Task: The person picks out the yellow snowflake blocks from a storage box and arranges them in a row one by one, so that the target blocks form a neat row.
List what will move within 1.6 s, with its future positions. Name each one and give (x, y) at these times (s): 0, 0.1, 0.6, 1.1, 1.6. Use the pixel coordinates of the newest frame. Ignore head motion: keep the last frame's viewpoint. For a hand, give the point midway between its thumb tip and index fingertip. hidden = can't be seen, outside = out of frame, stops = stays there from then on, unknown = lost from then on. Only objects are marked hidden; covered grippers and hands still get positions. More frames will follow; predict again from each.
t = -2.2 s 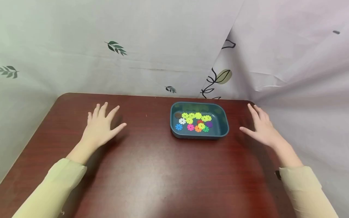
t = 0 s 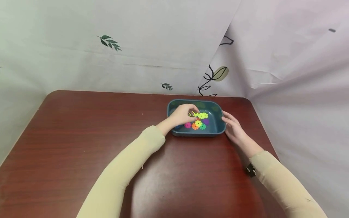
left hand: (196, 116) (197, 118) (197, 122) stops

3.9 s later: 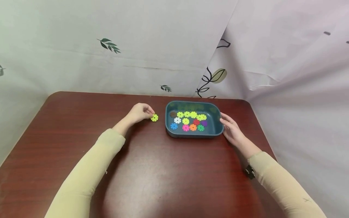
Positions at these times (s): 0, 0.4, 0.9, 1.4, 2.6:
left hand: (150, 115) (151, 117) (151, 117) (153, 112) (187, 115)

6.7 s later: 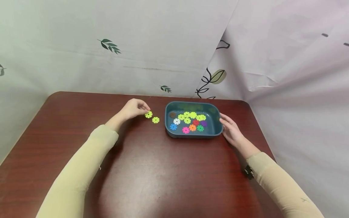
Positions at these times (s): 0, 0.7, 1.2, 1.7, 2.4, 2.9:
left hand: (145, 111) (143, 117) (144, 117) (145, 114) (170, 105) (184, 110)

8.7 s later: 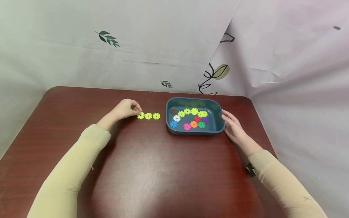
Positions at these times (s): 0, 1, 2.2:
left hand: (136, 113) (137, 110) (176, 101)

